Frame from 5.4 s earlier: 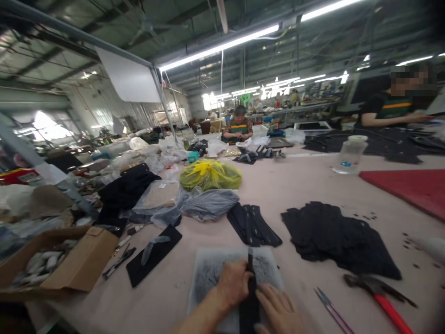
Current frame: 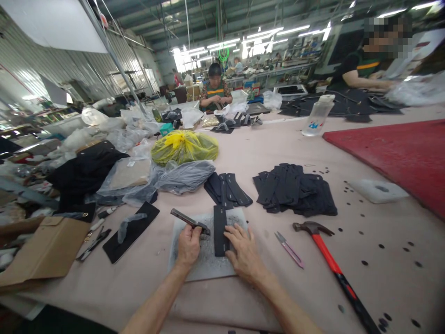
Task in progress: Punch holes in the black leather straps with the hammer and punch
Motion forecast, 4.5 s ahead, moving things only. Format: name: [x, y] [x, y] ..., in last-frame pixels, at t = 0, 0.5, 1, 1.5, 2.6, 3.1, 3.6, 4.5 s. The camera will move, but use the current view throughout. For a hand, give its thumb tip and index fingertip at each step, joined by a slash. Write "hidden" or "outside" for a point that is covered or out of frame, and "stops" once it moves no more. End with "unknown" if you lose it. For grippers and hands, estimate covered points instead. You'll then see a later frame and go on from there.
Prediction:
metal hole punch: [191, 222] [194, 236] [197, 234] [196, 236] [195, 232] [195, 231] [196, 232] [211, 224]
black leather strap: hidden hidden hidden hidden [242, 259] [223, 257] [221, 258] [223, 263]
left hand: [200, 227]/[202, 230] [200, 238]/[204, 236] [201, 239]/[205, 236] [201, 240]/[205, 237] [200, 237]/[204, 235] [200, 237]/[205, 235] [202, 236]/[206, 235] [215, 228]/[221, 228]
right hand: [235, 253]/[225, 235] [224, 239]/[230, 220] [272, 202]/[272, 206] [234, 210]/[233, 206] [249, 236]/[252, 238] [224, 240]/[219, 225] [221, 267]/[222, 245] [227, 271]/[225, 242]

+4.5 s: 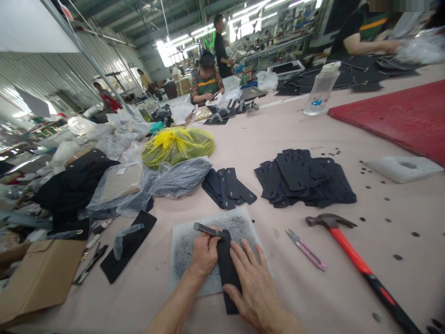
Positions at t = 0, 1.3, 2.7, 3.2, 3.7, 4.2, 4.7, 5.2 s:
red-handled claw hammer: [355, 260] [355, 260] hidden [297, 205] [259, 237] [352, 250] [364, 264] [364, 264]
metal hole punch: [211, 231] [215, 230] [223, 226] [223, 226] [225, 229] [218, 227] [193, 224] [191, 239]
black leather strap: [227, 272] [227, 272] [227, 272] [227, 272] [227, 272] [227, 272] [226, 268] [228, 247]
left hand: [216, 235]/[222, 234] [218, 234]/[224, 232] [220, 239]/[225, 237] [220, 239]/[224, 238] [220, 238]/[224, 238] [219, 238]/[224, 235] [204, 229]/[209, 230] [198, 245]/[203, 243]

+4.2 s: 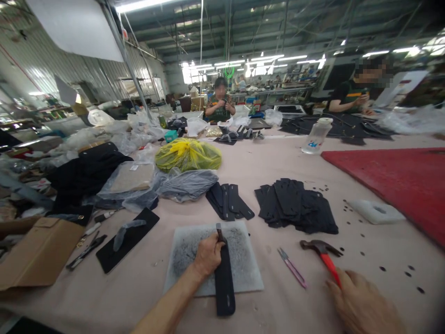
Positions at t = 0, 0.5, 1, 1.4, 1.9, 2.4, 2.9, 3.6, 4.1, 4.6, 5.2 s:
red-handled claw hammer: [332, 269] [340, 282] [340, 282] [340, 282] [340, 282] [340, 282] [340, 282] [340, 282] [342, 284] [324, 248] [267, 255]
metal hole punch: [220, 234] [199, 226] [195, 240] [201, 245] [212, 249] [214, 250] [216, 253] [221, 249] [224, 250] [228, 255] [228, 255]
black leather strap: [224, 278] [222, 273] [226, 254] [226, 253] [222, 239] stops
left hand: [220, 243]/[224, 242] [208, 233]/[211, 235] [201, 246]/[205, 246] [208, 252]/[212, 253] [218, 256]/[224, 254] [220, 256]/[225, 254] [221, 258]/[226, 254] [222, 257]/[228, 251] [223, 258]/[228, 255] [224, 260]/[228, 262] [223, 260]/[227, 264]
right hand: [320, 275]/[319, 267] [221, 316]/[221, 262] [221, 289]/[222, 244] [229, 278]/[231, 248] [230, 271]/[229, 244] [230, 268]/[229, 244] [230, 267]/[229, 243] [230, 268]/[229, 244] [337, 293]/[343, 289] [325, 270]/[322, 276] [290, 273]/[302, 281]

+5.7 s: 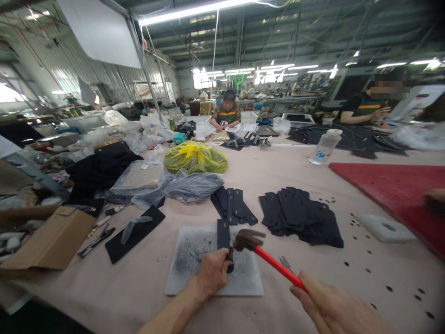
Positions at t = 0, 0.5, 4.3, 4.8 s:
red-handled claw hammer: [277, 265] [323, 260] [335, 292] hidden
metal hole punch: [231, 256] [229, 253] hidden outside
right hand: [293, 285]/[304, 290] [299, 274]/[296, 264] [283, 273]/[287, 273] unknown

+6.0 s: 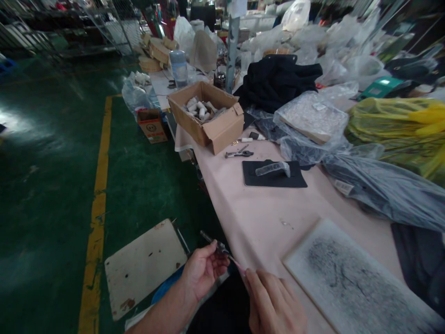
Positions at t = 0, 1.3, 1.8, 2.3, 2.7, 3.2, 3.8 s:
metal hole punch: [215, 244] [211, 248] [212, 247] [216, 253] [210, 248] [211, 251] [212, 257]
pink thread snips: [239, 266] [231, 271] [237, 277] [235, 276] [236, 276] [239, 285] [238, 288]
left hand: [216, 243]/[223, 250] [215, 248]/[220, 250] [218, 250]/[221, 248] [221, 253]/[224, 254] [217, 251]/[217, 247] [220, 260]/[219, 250] [217, 261]/[218, 256]
right hand: [257, 288]/[246, 274] [248, 292]/[235, 275] [260, 304]/[243, 283] [257, 301]/[240, 282] [255, 302]/[240, 284] [258, 308]/[246, 295] [257, 310]/[244, 297]

